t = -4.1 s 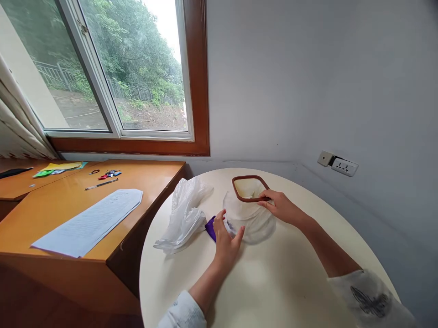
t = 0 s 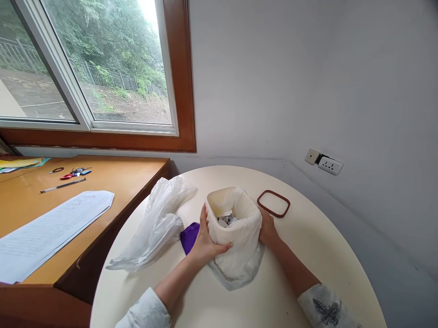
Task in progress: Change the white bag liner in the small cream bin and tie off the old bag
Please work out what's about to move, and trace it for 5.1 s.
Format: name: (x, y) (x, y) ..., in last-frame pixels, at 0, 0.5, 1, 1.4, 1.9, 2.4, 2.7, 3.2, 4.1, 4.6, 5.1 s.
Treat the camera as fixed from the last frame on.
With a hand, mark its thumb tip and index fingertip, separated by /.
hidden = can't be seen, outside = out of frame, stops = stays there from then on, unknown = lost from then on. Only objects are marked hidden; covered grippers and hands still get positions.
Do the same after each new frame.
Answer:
small cream bin: (233, 226) (239, 226) (239, 226) (239, 226) (239, 226) (239, 226) (239, 226) (239, 226) (247, 230) (241, 198) (247, 191)
white bag liner with trash: (235, 243) (234, 238) (238, 222) (241, 204) (234, 196) (240, 183) (242, 175) (245, 172) (267, 139) (274, 165) (284, 201)
left hand: (231, 244)/(203, 203) (199, 206)/(199, 198) (205, 213)/(202, 216) (190, 192)/(190, 194) (171, 169)/(174, 171) (203, 128)/(206, 125) (224, 160)/(226, 131) unknown
right hand: (253, 224)/(253, 208) (256, 206)/(254, 209) (262, 179)/(258, 183) (288, 168)/(286, 170) (310, 200)/(298, 186) (294, 143)/(299, 150) (277, 107)/(284, 117) (275, 96)/(274, 109) (304, 44)/(314, 31) unknown

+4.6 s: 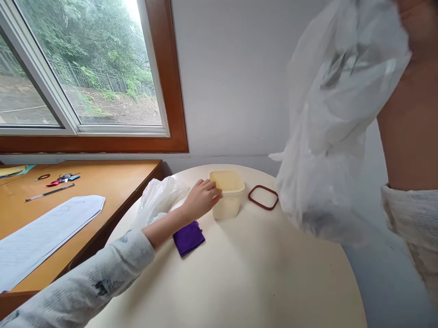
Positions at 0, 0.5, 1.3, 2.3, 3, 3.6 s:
white bag liner with trash: (252, 159) (260, 192) (235, 223) (222, 226) (219, 249) (231, 256)
left hand: (221, 195)/(220, 196) (283, 215)/(269, 170) (253, 214)/(257, 201) (227, 202)/(229, 211) (230, 212)/(230, 223) (207, 299)/(206, 228)

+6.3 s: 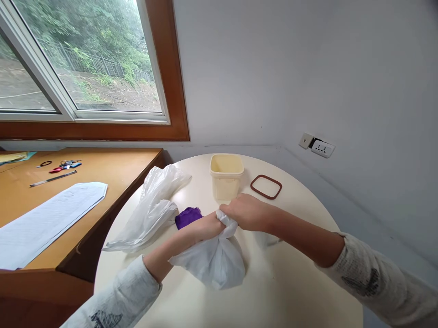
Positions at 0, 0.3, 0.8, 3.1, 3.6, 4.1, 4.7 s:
white bag liner with trash: (219, 255) (214, 254) (209, 240) (224, 237) (228, 228) (222, 226) (222, 221)
left hand: (230, 228)/(231, 231) (223, 229)/(234, 221) (220, 223)/(234, 228) unknown
right hand: (241, 217)/(233, 220) (252, 220)/(253, 222) (253, 211)/(260, 208) (225, 215)/(217, 212) (233, 210)/(228, 203) (222, 212)/(217, 210) (219, 210)/(224, 212)

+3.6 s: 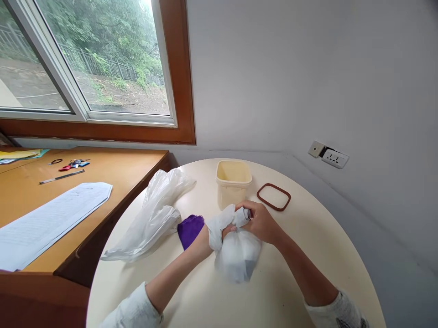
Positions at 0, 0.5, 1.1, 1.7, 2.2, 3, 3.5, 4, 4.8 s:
white bag liner with trash: (234, 244) (229, 243) (229, 236) (240, 233) (247, 234) (243, 241) (247, 247) (296, 216) (310, 230)
right hand: (240, 224)/(235, 216) (229, 227)/(224, 224) (225, 224)/(231, 226) (249, 211)/(249, 213) (248, 217)/(251, 219) (240, 221)/(236, 209) (249, 205)/(247, 207) (317, 186)/(311, 185) (283, 208)/(280, 199)

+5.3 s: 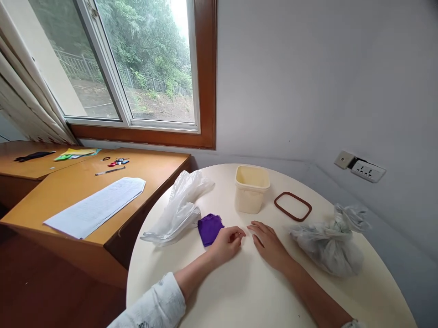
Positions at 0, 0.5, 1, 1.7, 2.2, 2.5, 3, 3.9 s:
small cream bin: (252, 189) (252, 189) (252, 189) (252, 189) (252, 189) (252, 189) (250, 187) (248, 212)
purple cloth: (209, 228) (207, 222) (220, 227) (235, 235) (247, 233) (271, 221) (270, 201) (281, 214)
left hand: (241, 238)/(247, 239) (224, 223)/(228, 221) (214, 221)/(219, 210) (235, 224)/(235, 220) (237, 227)/(238, 223) (231, 202)/(231, 202) (245, 181)/(242, 172) (240, 234)/(229, 189)
right hand: (257, 236)/(247, 228) (259, 236)/(249, 228) (259, 234)/(249, 227) (242, 254)/(233, 229) (252, 235)/(243, 221) (276, 214)/(271, 211) (273, 193)/(268, 190) (280, 210)/(272, 211)

